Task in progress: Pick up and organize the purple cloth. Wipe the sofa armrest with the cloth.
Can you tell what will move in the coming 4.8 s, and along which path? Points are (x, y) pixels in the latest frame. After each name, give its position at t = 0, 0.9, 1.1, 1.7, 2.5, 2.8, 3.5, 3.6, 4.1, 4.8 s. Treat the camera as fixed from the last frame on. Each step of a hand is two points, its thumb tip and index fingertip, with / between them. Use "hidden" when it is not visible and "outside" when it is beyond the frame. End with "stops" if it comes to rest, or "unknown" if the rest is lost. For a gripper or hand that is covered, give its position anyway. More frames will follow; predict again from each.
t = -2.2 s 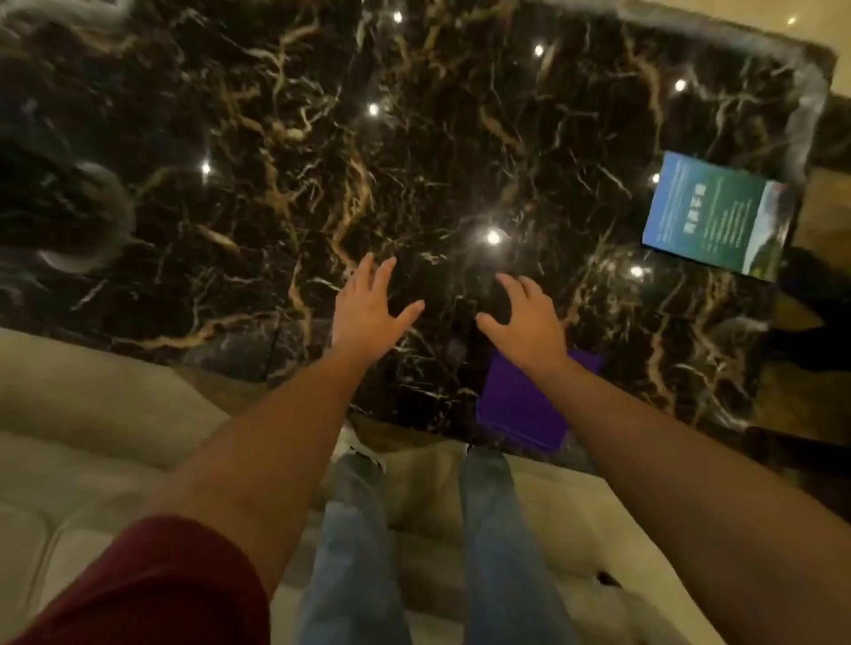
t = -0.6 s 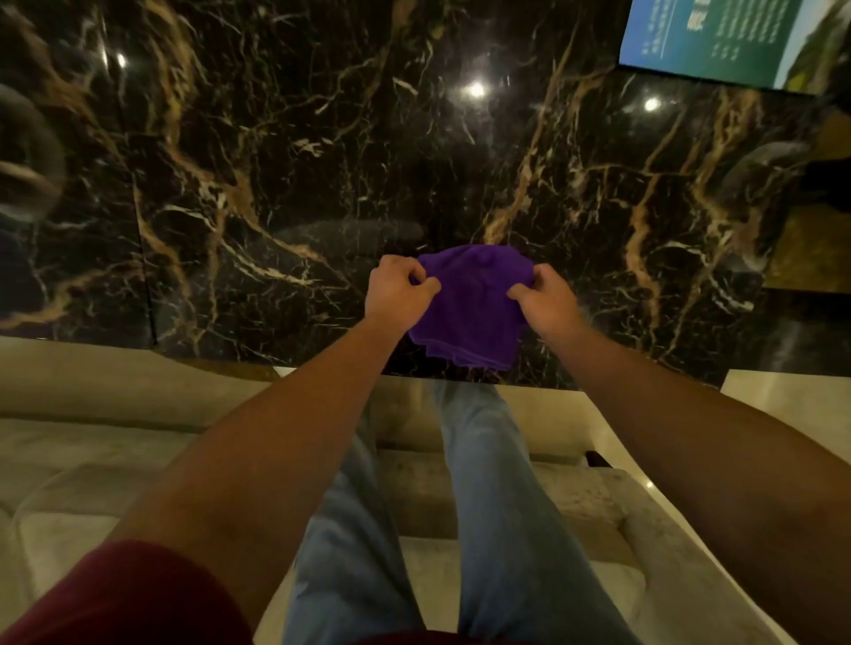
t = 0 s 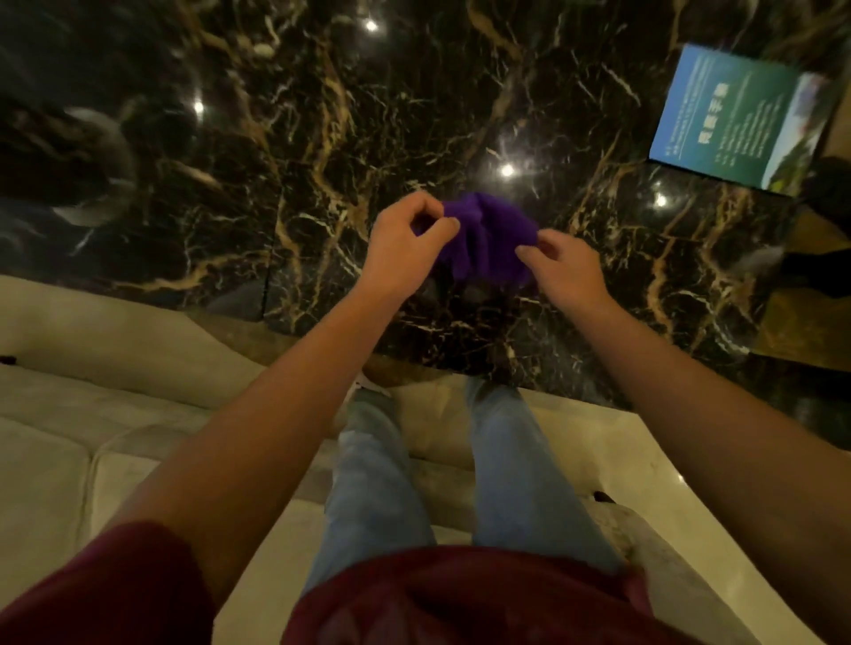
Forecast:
purple cloth: (485, 238) hidden hidden hidden outside outside outside outside outside outside

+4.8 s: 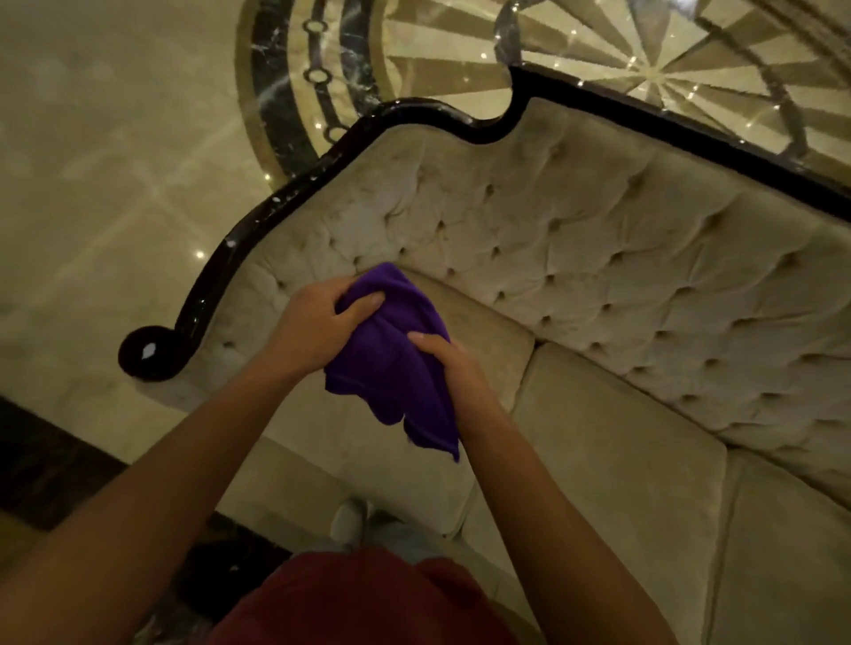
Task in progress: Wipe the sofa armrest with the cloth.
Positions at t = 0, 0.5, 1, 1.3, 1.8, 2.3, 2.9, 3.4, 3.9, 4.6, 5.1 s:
purple cloth: (391, 356) (293, 313) (145, 298) (152, 292) (157, 323) (155, 323) (180, 313) (176, 310) (208, 271) (224, 253) (255, 227)
left hand: (380, 295)/(381, 299) (207, 283)/(205, 271) (68, 363)/(36, 338) (130, 374)/(97, 340) (152, 369)/(128, 338) (133, 368)/(121, 344) (132, 368)/(125, 345) (150, 367)/(138, 334) (160, 339)/(146, 320) (211, 307)/(192, 285) (222, 288)/(204, 263)
right hand: (395, 341)/(393, 334) (291, 287)/(304, 285) (152, 281)/(142, 264) (146, 278)/(151, 261) (150, 339)/(161, 306) (139, 348)/(149, 328) (176, 330)/(166, 315) (158, 330)/(156, 316) (189, 285)/(190, 271) (201, 264)/(208, 253) (239, 220)/(243, 211)

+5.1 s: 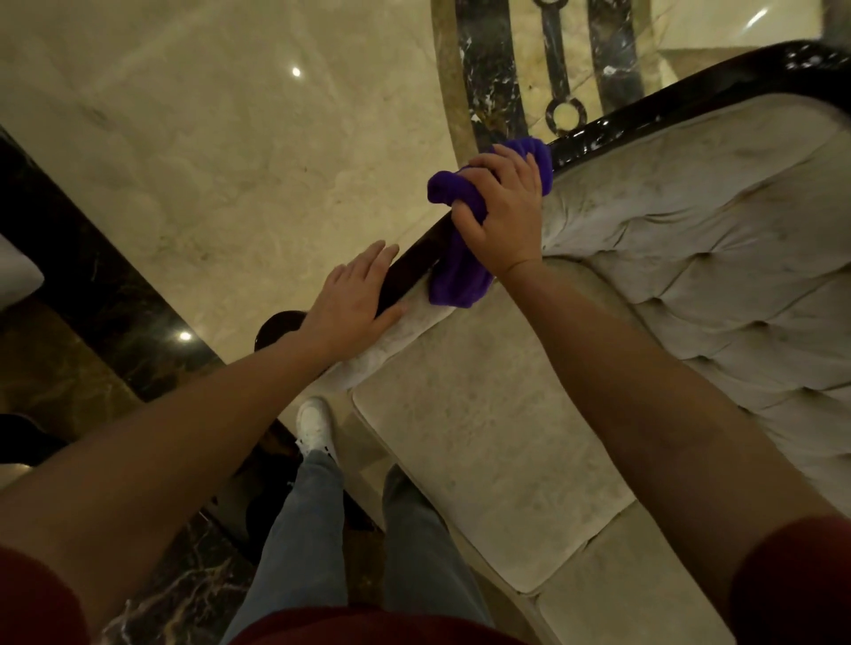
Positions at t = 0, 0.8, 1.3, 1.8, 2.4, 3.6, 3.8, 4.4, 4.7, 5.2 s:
purple cloth: (479, 215) (551, 178) (566, 166) (627, 133) (607, 140) (820, 87) (839, 88) outside outside outside
left hand: (406, 301)/(388, 244) (475, 226)/(441, 180) (521, 180)/(497, 134) (523, 188)/(503, 152) (538, 178)/(529, 139) (720, 70)/(684, 74) (722, 71)/(683, 76) (729, 65)/(684, 76) (726, 68)/(681, 73) (686, 86)/(649, 73)
right hand: (463, 200)/(469, 180) (532, 155)/(534, 138) (543, 143)/(544, 129) (593, 108)/(590, 99) (580, 129)/(578, 109) (850, 66)/(846, 30) outside outside outside outside

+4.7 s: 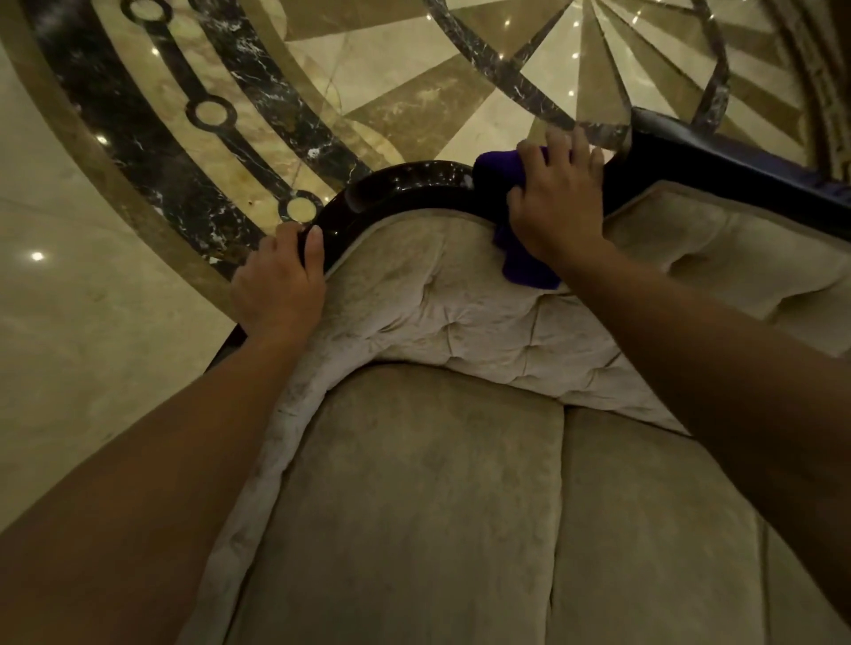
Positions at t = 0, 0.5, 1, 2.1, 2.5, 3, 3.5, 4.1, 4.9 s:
purple cloth: (524, 210) (470, 193) (413, 187) (270, 378) (281, 380) outside hidden hidden hidden
left hand: (311, 229)/(291, 234) (290, 260)/(261, 248) (264, 284)/(242, 276) (153, 361)/(158, 362) (266, 409)/(253, 342) unknown
right hand: (518, 192)/(531, 153) (465, 170)/(466, 144) (375, 182)/(388, 158) (266, 335)/(262, 300) (232, 328)/(226, 259) (447, 561)/(473, 457) outside unknown

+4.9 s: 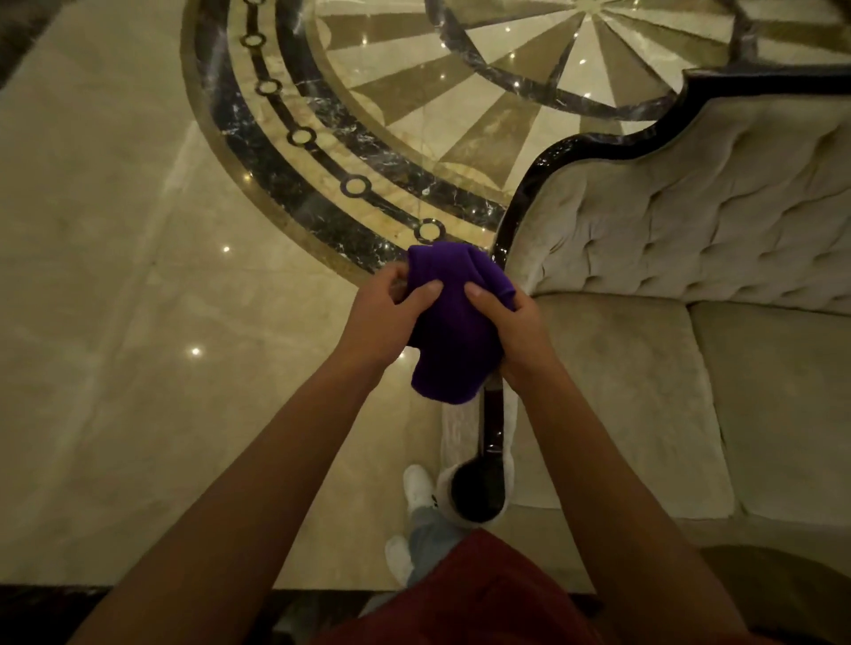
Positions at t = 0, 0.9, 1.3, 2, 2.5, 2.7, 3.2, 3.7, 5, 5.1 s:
purple cloth: (455, 319) (483, 192) (488, 114) (604, 6) outside outside outside outside outside outside
left hand: (435, 284)/(431, 273) (479, 140)/(488, 141) (484, 82)/(490, 84) outside outside outside outside outside outside outside
right hand: (462, 288)/(467, 268) (479, 191)/(497, 189) (498, 83)/(520, 96) outside/(626, 5) outside outside outside outside outside outside

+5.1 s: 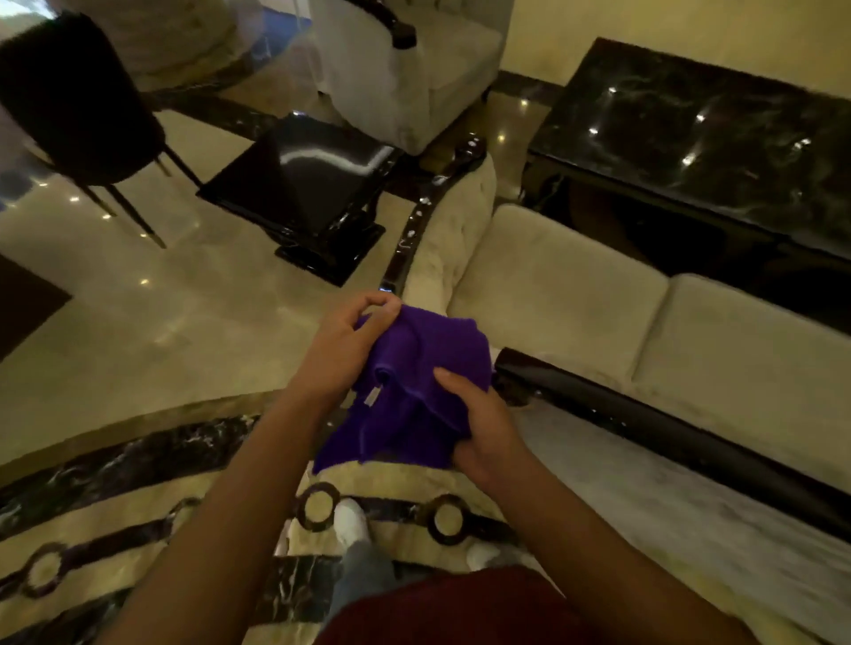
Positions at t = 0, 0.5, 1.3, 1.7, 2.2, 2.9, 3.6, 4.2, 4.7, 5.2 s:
purple cloth: (415, 386) (458, 335) (502, 343) (483, 368) (485, 366) (451, 352) (412, 331) (405, 322) (396, 293) (397, 284)
left hand: (398, 299)/(406, 301) (418, 299)/(422, 292) (381, 298)/(389, 288) (381, 341)/(397, 321) (394, 362)/(411, 328) (385, 296)/(399, 276) (370, 281)/(389, 272) (361, 279)/(387, 269) (355, 284)/(394, 264) (349, 252)/(384, 244)
right hand: (424, 376)/(431, 354) (485, 333)/(486, 298) (456, 348)/(466, 337) (424, 394)/(459, 361) (446, 363)/(465, 355) (419, 333)/(441, 332) (390, 315)/(432, 312) (391, 299)/(426, 311) (389, 276)/(413, 287) (390, 265)/(409, 269)

